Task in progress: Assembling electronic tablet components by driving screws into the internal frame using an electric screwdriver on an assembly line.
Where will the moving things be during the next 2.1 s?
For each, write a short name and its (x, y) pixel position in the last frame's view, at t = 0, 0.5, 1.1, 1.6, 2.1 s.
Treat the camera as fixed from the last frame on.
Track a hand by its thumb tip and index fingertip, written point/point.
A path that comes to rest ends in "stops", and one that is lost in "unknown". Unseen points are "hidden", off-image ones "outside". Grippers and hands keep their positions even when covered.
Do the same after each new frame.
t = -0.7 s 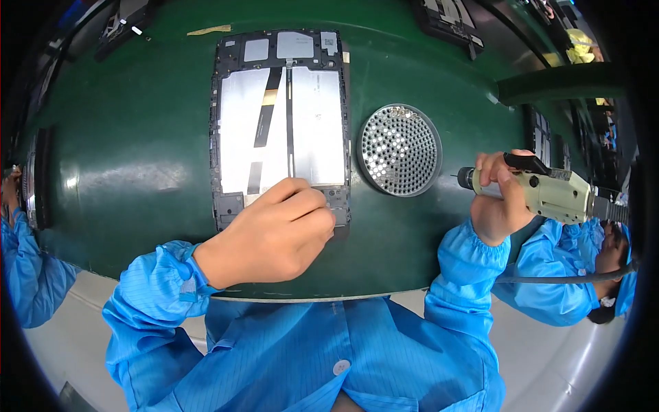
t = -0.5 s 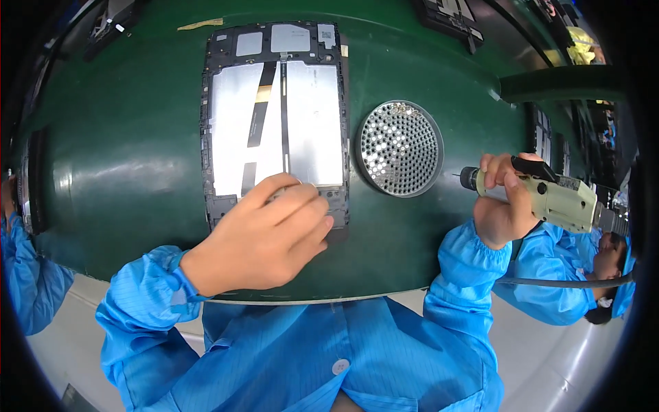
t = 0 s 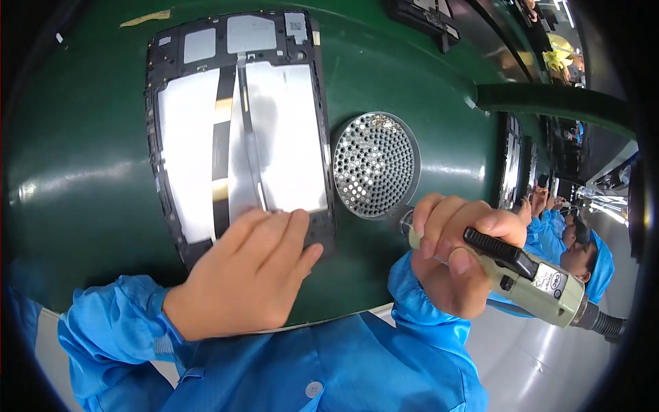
pale green electric screwdriver: (512, 273) (493, 243) (464, 318) (422, 328) (412, 334)
left hand: (292, 274)/(310, 250) (286, 274)/(308, 259) (282, 268)/(297, 251) stops
right hand: (459, 267)/(494, 220) (450, 236)/(479, 194) (434, 337)/(488, 293) (380, 335)/(424, 299) (362, 336)/(403, 307)

